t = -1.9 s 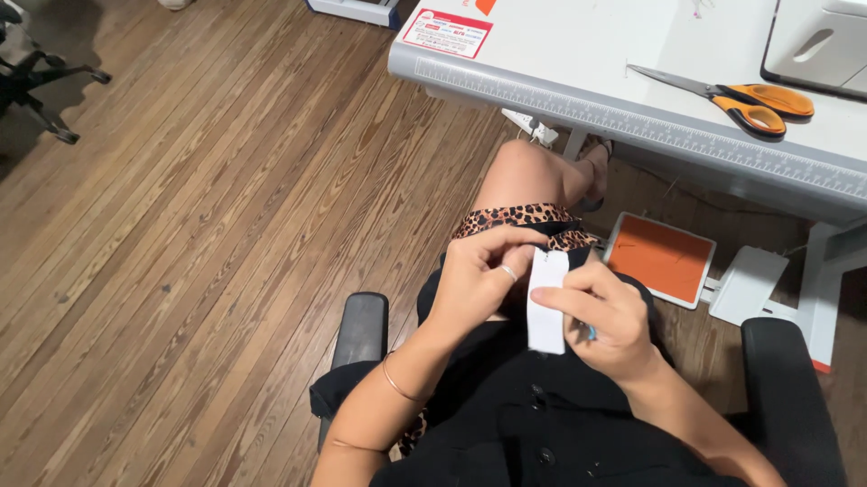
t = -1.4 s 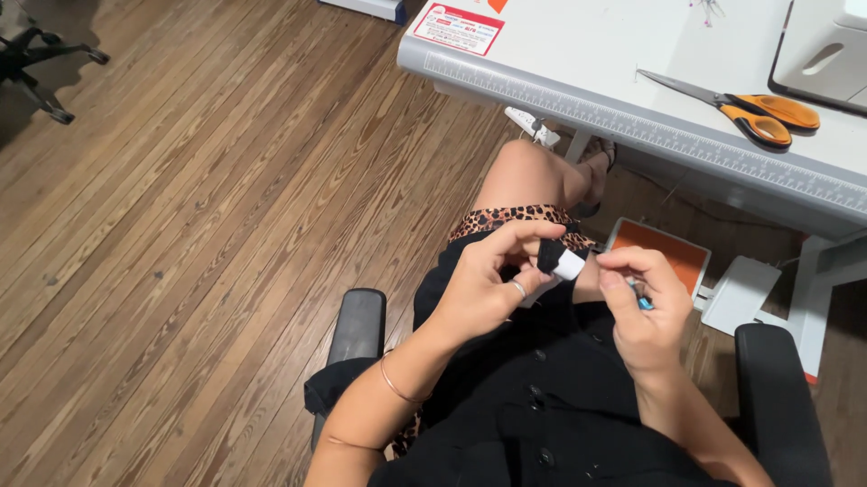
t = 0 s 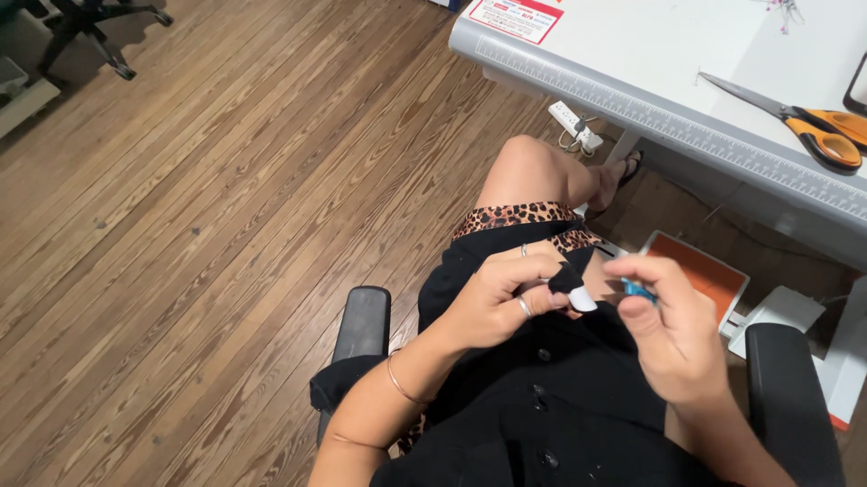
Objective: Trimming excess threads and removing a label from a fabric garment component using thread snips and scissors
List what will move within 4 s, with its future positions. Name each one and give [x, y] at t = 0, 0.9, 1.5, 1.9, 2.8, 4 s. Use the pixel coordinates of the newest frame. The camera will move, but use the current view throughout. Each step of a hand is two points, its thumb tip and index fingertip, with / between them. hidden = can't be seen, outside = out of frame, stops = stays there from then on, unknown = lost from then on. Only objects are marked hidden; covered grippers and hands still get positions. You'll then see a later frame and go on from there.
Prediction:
blue thread snips: [634, 288] [642, 303] [656, 302] [639, 307] [641, 313] [620, 321]
black garment with leopard-print trim: [555, 254] [577, 260] [579, 257] [577, 258] stops
left hand: [568, 297]/[576, 303] [570, 294]/[580, 298] [570, 290]/[577, 302] [572, 294]/[579, 291] [568, 295]/[581, 287] [566, 307]/[552, 316]
right hand: [632, 302]/[614, 268] [610, 304]/[625, 282] [619, 318]/[647, 277] [603, 310]/[620, 280] [603, 311]/[621, 283] [597, 316]/[601, 302]

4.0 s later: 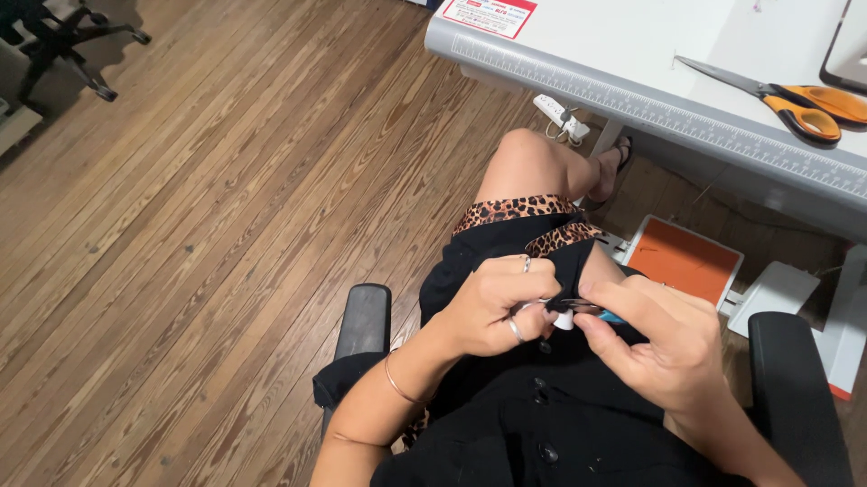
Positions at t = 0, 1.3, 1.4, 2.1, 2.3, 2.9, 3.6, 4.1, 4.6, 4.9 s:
blue thread snips: [603, 314] [599, 296] [615, 286] [653, 62] [669, 20] stops
orange and black scissors: [769, 93] [769, 93] [769, 93] [769, 93] [769, 93] [803, 90] [795, 104] [781, 138] [619, 292] [633, 307]
black garment with leopard-print trim: [553, 252] [542, 248] [543, 247] [549, 261] [545, 255] [561, 259] [559, 260] [555, 261] [551, 267] [537, 228]
left hand: [551, 304]/[539, 312] [565, 286]/[564, 289] [572, 293]/[574, 299] [546, 244]/[541, 262] [535, 237]/[533, 255] [555, 236]/[542, 259] [555, 241]/[558, 253] [551, 241]/[553, 254] [556, 241]/[552, 264] [564, 257]/[569, 266]
right hand: [585, 309]/[587, 295] [580, 262]/[570, 265] [587, 264]/[576, 268] [655, 79]/[658, 61] [697, 62]/[687, 46] [797, 133]/[806, 87] [808, 102]/[787, 104] [792, 159]/[809, 132] [649, 292]/[639, 269] [667, 299]/[634, 271]

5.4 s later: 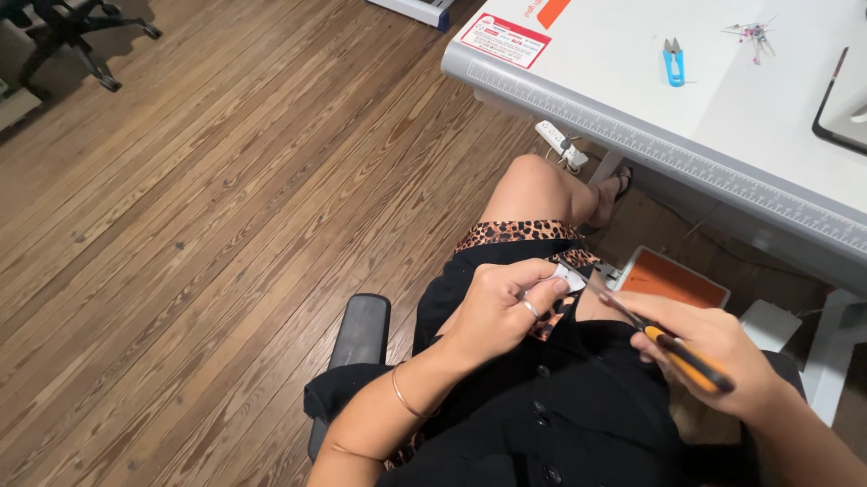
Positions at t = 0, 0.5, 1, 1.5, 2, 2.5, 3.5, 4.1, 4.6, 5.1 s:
orange and black scissors: [643, 327] [642, 327] [616, 325] [641, 331] [647, 346] [651, 351] [651, 351] [624, 335] [728, 251] [726, 146]
black garment with leopard-print trim: [536, 252] [538, 249] [534, 257] [540, 260] [540, 260] [545, 262] [547, 264] [539, 265] [550, 272] [554, 286]
left hand: [564, 284]/[568, 291] [562, 284]/[566, 292] [572, 298]/[574, 304] [571, 296]/[591, 299] [568, 298]/[583, 295] [568, 301]/[579, 304] [571, 310]/[579, 317] [573, 314]/[581, 321] [533, 259]/[529, 276] [551, 272]/[554, 280]
right hand: [636, 343]/[613, 302] [635, 347]/[614, 299] [626, 319]/[588, 295] [631, 343]/[607, 291] [629, 355]/[609, 309] [648, 357]/[622, 333] [659, 347]/[625, 332] [633, 333]/[598, 314] [746, 269]/[732, 228] [717, 154]/[725, 119]

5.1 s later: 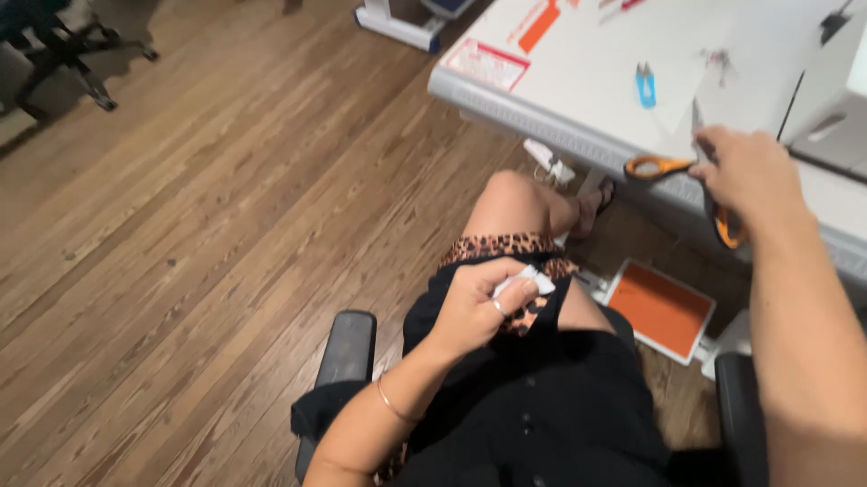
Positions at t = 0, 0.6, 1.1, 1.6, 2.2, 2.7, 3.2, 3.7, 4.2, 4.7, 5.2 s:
orange and black scissors: [699, 162] [671, 182] [593, 329] [592, 334] [650, 321] [583, 302] [584, 300] [569, 306] [551, 296] [581, 348] [590, 353]
black garment with leopard-print trim: [536, 298] [529, 296] [530, 269] [524, 271] [523, 274] [507, 279] [515, 275] [509, 276] [494, 279] stops
left hand: [533, 284]/[537, 291] [526, 279]/[533, 281] [532, 299]/[541, 300] [539, 311]/[542, 326] [551, 324]/[564, 327] [541, 335]/[557, 330] [553, 331]/[534, 334] [539, 314]/[522, 342] [533, 311]/[526, 345] [533, 315]/[530, 341] [534, 314]/[534, 337]
right hand: [693, 169]/[699, 137] [684, 198]/[674, 158] [603, 343]/[582, 318] [604, 346]/[584, 320] [637, 321]/[619, 322] [575, 302]/[559, 311] [566, 301]/[555, 305] [554, 305]/[543, 304] [550, 296]/[538, 303] [591, 353]/[574, 334] [586, 351]/[578, 333]

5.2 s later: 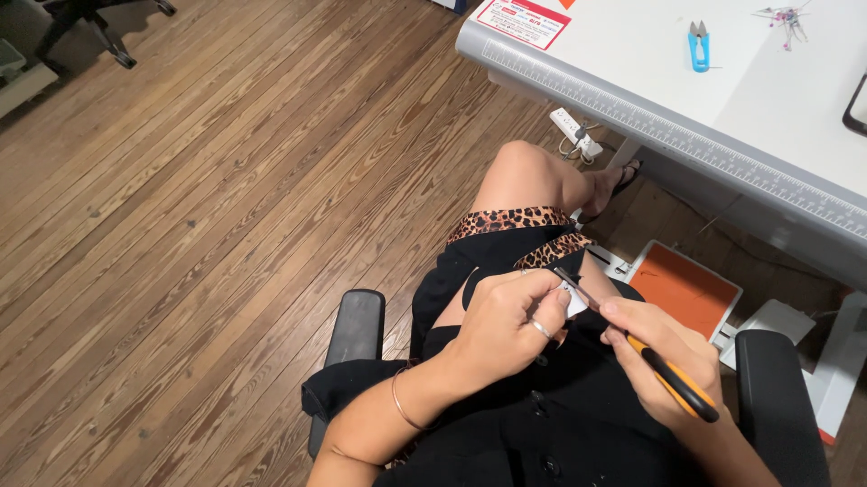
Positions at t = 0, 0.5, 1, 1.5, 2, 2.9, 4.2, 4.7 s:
orange and black scissors: [626, 338] [618, 328] [643, 338] [629, 329] [732, 216] [790, 105] stops
black garment with leopard-print trim: [528, 254] [530, 258] [541, 253] [539, 256] [557, 251] [544, 243] [555, 265] [558, 268]
left hand: [563, 293]/[560, 317] [572, 301]/[560, 326] [564, 291]/[560, 310] [569, 304]/[573, 321] [560, 288]/[569, 309] [554, 281]/[560, 289] [554, 277]/[556, 287] [560, 273]/[564, 287]
right hand: [615, 335]/[607, 315] [600, 330]/[589, 307] [621, 336]/[621, 314] [606, 322]/[599, 304] [731, 237]/[730, 213] [587, 281]/[567, 247] [558, 308]/[570, 260] [565, 289]/[565, 303]

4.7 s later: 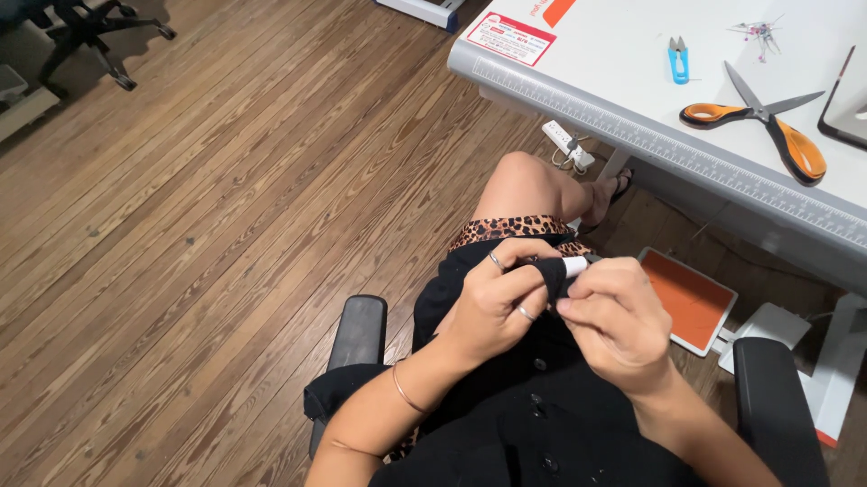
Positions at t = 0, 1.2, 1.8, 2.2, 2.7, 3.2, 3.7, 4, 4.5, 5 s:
black garment with leopard-print trim: [550, 273] [547, 257] [562, 264] [551, 259] [559, 265] [568, 268] [565, 264] [559, 259] [559, 267] [547, 263]
left hand: [552, 278]/[557, 291] [558, 289]/[561, 296] [567, 286]/[571, 291] [555, 293]/[568, 287] [552, 289]/[557, 293] [561, 283]/[571, 284] [560, 281]/[570, 281] [567, 288]/[575, 285] [554, 288]/[554, 292] [545, 283]/[552, 287]
right hand: [558, 293]/[558, 307] [567, 276]/[570, 284] [617, 273]/[614, 272] [586, 275]/[579, 276] [713, 252]/[702, 251] [593, 284]/[588, 274] [630, 264]/[620, 267] [586, 274]/[582, 276] [681, 253]/[666, 257] [569, 279]/[571, 279]

